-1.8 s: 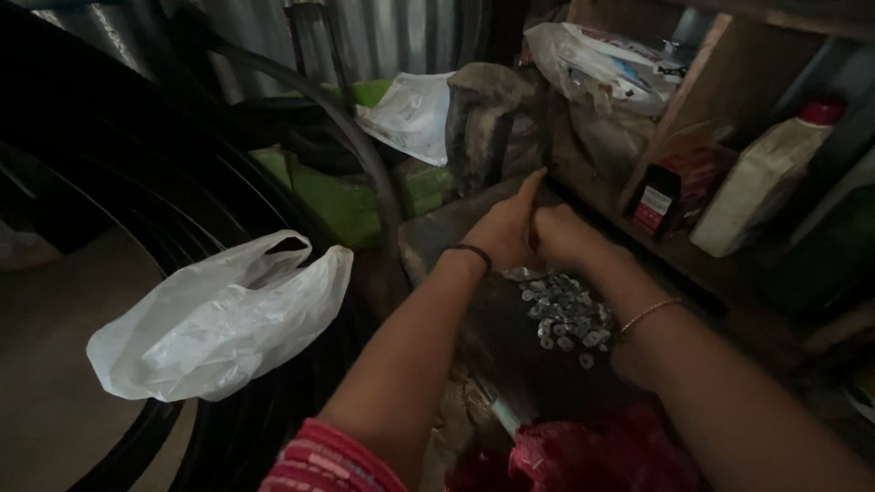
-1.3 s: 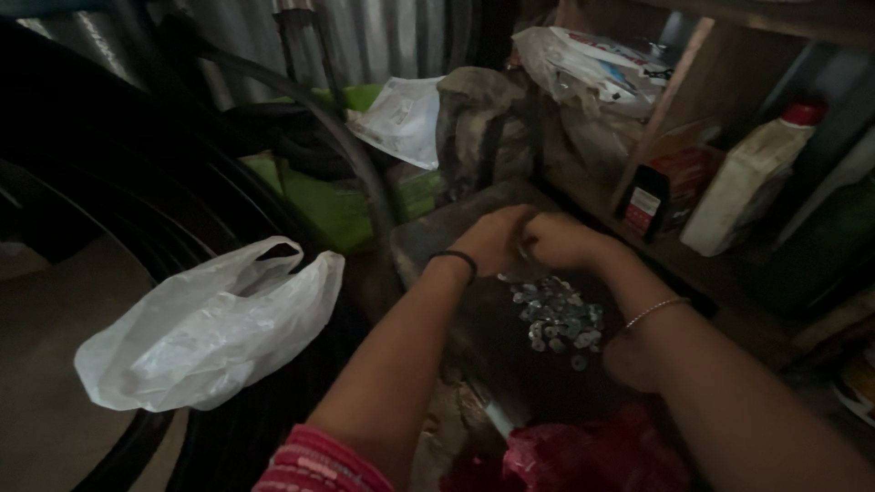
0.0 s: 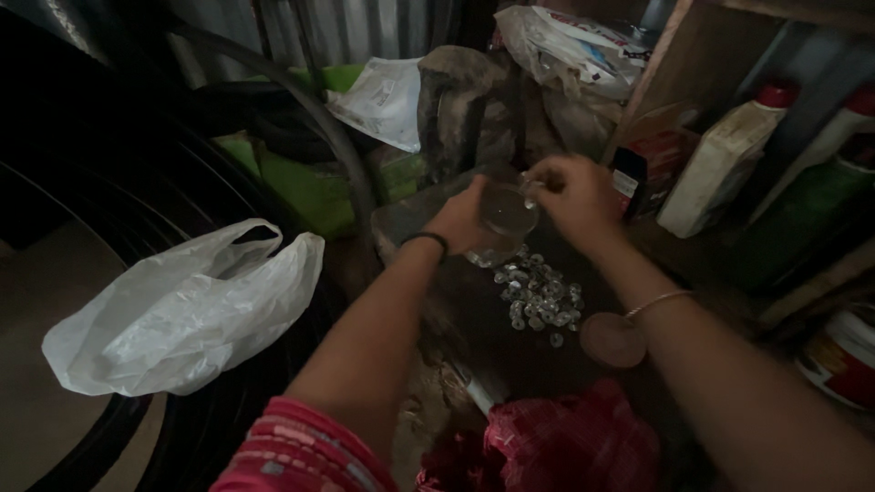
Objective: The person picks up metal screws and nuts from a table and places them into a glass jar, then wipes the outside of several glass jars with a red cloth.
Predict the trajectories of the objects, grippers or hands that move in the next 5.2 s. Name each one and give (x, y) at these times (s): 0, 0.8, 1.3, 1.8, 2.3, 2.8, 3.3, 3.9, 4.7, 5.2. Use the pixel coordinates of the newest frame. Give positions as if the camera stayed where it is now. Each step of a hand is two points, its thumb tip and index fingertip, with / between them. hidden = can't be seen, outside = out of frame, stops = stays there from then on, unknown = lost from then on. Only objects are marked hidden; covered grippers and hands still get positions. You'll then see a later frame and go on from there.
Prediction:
clear glass jar: (502, 221) (490, 221) stops
left hand: (508, 243)/(489, 183) (497, 237)/(470, 176) (493, 235)/(465, 182) (496, 235)/(467, 176) (499, 244)/(482, 189) (493, 236)/(466, 179) (485, 233)/(458, 180) (489, 237)/(474, 179) stops
right hand: (530, 191)/(533, 179) (544, 237)/(542, 228) (547, 283)/(535, 272) (522, 187)/(526, 177) (518, 203)/(518, 189) (532, 302)/(513, 277) (549, 266)/(545, 261) (523, 180)/(526, 175) (548, 187)/(541, 184) (547, 287)/(540, 280)

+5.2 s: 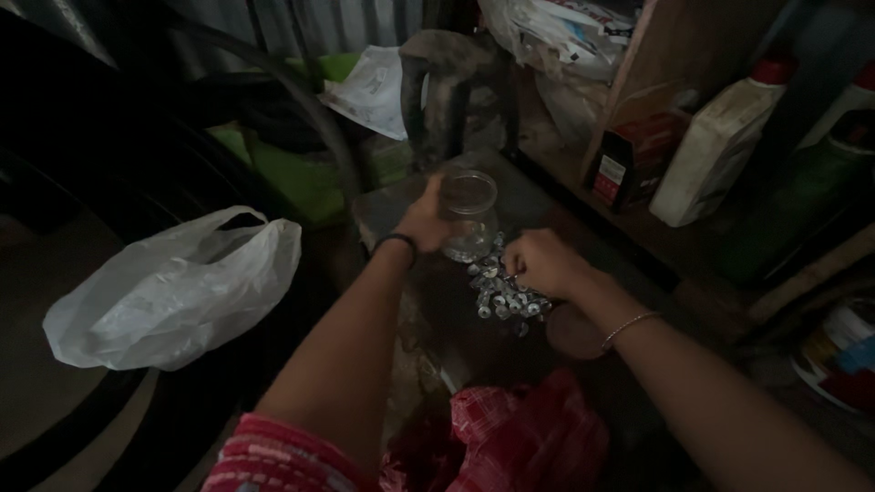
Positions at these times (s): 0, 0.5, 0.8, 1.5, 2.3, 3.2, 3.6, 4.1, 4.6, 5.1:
clear glass jar: (468, 216) (467, 218) (468, 219) (471, 222) (462, 208) (456, 206) (479, 218) (476, 216) (452, 197) (445, 195)
left hand: (468, 231)/(447, 174) (472, 231)/(450, 174) (472, 233)/(449, 177) (473, 232)/(451, 170) (476, 210)/(442, 160) (470, 207)/(439, 161) (490, 233)/(478, 166) (489, 235)/(478, 165) (471, 197)/(431, 155) (467, 202)/(420, 155)
right hand: (523, 281)/(516, 273) (544, 273)/(541, 264) (533, 176)/(537, 169) (484, 185)/(488, 177) (510, 311)/(500, 261) (534, 256)/(526, 249) (499, 194)/(497, 183) (494, 219)/(476, 212) (523, 244)/(503, 238) (505, 293)/(493, 281)

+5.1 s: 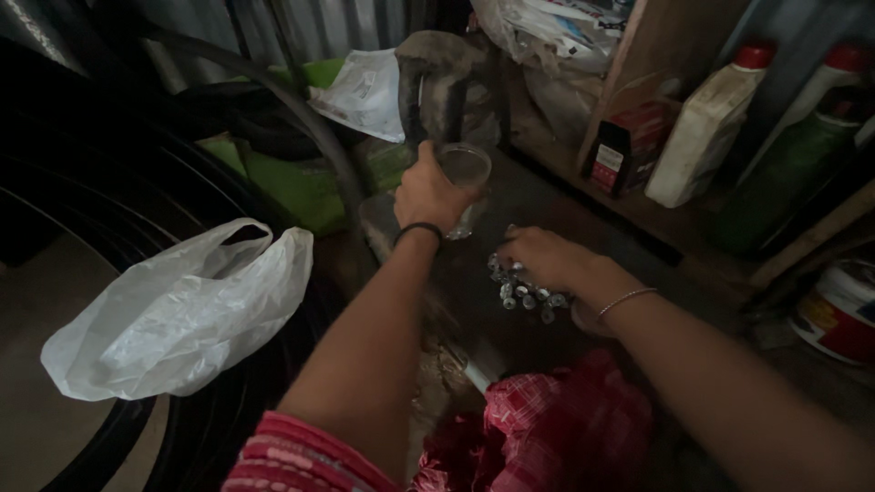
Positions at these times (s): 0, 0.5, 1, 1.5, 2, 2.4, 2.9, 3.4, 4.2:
clear glass jar: (462, 187) (479, 195) (488, 203) (487, 205) (460, 186) (475, 192) (499, 186) (495, 183) (474, 135)
left hand: (484, 192)/(434, 150) (490, 211)/(457, 152) (499, 225)/(475, 160) (496, 228)/(467, 162) (475, 187)/(430, 151) (493, 191)/(450, 163) (485, 197)/(478, 140) (486, 205)/(479, 149) (500, 138)/(442, 106)
right hand: (524, 280)/(511, 269) (520, 191)/(520, 172) (504, 178)/(506, 157) (504, 178)/(506, 153) (509, 303)/(479, 272) (523, 269)/(513, 260) (536, 157)/(538, 148) (516, 162)/(507, 152) (547, 294)/(555, 245)

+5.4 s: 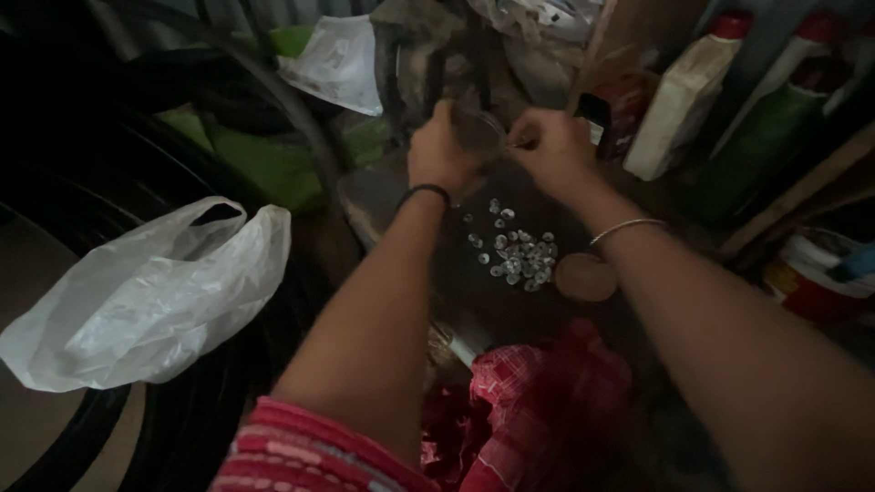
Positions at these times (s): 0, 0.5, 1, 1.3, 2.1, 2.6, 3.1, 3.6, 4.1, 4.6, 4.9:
clear glass jar: (474, 146) (477, 165) (477, 166) (475, 163) (444, 143) (464, 148) (490, 174) (491, 177) (477, 166) (477, 163) (474, 159)
bunch of metal screws and nuts: (520, 256) (520, 256) (520, 256) (520, 256) (508, 271) (522, 262) (522, 262) (522, 262) (522, 262) (516, 262) (515, 264)
left hand: (493, 152)/(451, 106) (484, 183)/(469, 125) (489, 185)/(470, 127) (488, 182)/(467, 124) (467, 148)/(414, 110) (476, 153)/(436, 117) (496, 182)/(490, 124) (504, 189)/(485, 130) (494, 176)/(458, 126) (493, 177)/(455, 124) (486, 172)/(453, 123)
right hand: (507, 149)/(512, 137) (491, 138)/(485, 125) (494, 146)/(486, 132) (503, 128)/(496, 117) (474, 245)/(459, 227) (518, 232)/(509, 222) (505, 146)/(500, 134) (508, 146)/(507, 136) (540, 282)/(518, 230) (537, 259)/(531, 247) (540, 239)/(533, 230)

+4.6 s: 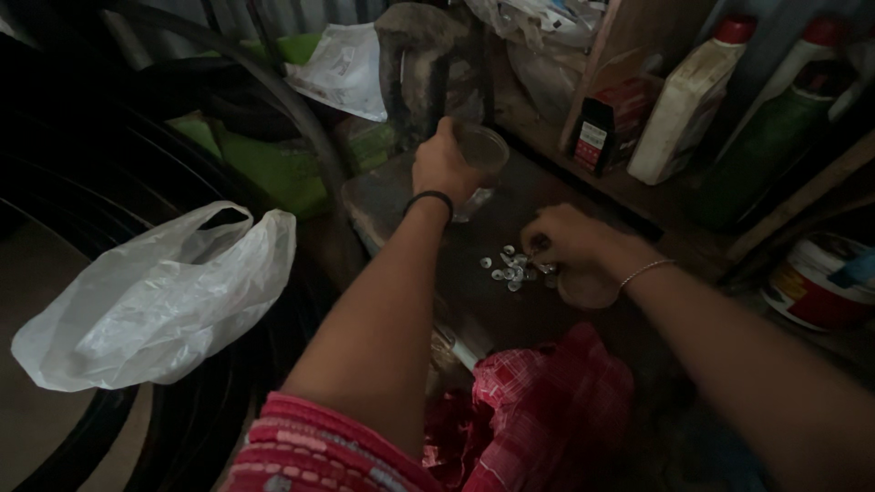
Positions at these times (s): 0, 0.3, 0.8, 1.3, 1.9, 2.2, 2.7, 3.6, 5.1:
clear glass jar: (479, 168) (476, 164) (491, 182) (493, 186) (456, 161) (405, 135) (423, 157) (472, 169) (493, 178)
left hand: (495, 181)/(457, 130) (488, 177)/(455, 129) (497, 198)/(484, 142) (501, 207)/(493, 144) (476, 170)/(441, 119) (421, 131)/(368, 106) (445, 147)/(395, 130) (494, 157)/(444, 134) (484, 192)/(484, 137)
right hand: (540, 263)/(534, 251) (542, 244)/(535, 234) (523, 156)/(524, 145) (517, 165)/(511, 152) (527, 125)/(519, 116) (510, 176)/(500, 162) (506, 230)/(478, 216) (540, 302)/(538, 230) (544, 190)/(544, 180)

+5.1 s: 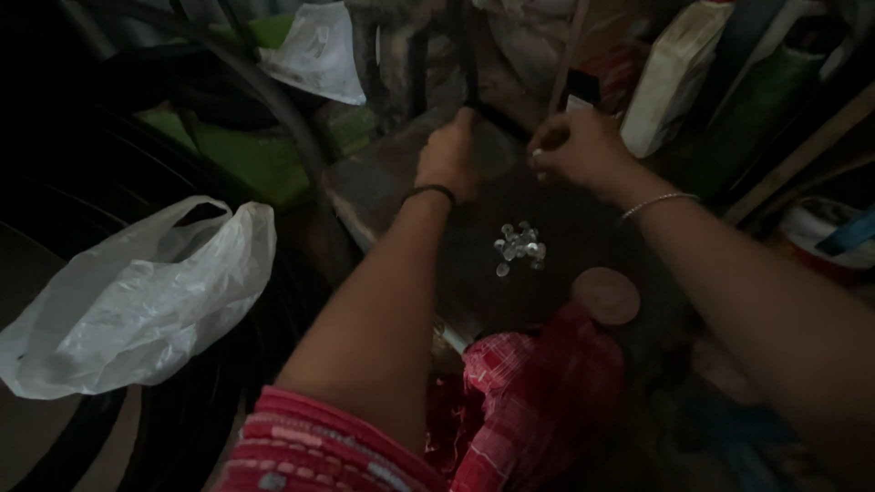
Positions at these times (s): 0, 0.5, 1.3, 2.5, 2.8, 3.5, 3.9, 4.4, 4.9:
clear glass jar: (481, 157) (495, 169) (478, 141) (501, 173) (501, 173) (486, 154) (477, 152) (478, 153) (490, 167)
bunch of metal screws and nuts: (518, 246) (518, 246) (511, 250) (523, 252) (523, 252) (523, 252) (514, 261) (533, 224) (501, 121)
left hand: (472, 173)/(470, 114) (501, 182)/(499, 119) (497, 149)/(454, 97) (507, 195)/(502, 131) (503, 196)/(497, 123) (499, 157)/(460, 110) (495, 149)/(447, 118) (482, 154)/(447, 114) (499, 169)/(479, 115)
right hand: (534, 167)/(534, 157) (518, 142)/(509, 129) (527, 269)/(497, 240) (520, 136)/(509, 125) (530, 131)/(514, 122) (543, 238)/(536, 221) (552, 267)/(499, 260) (528, 236)/(520, 228) (504, 123)/(498, 111)

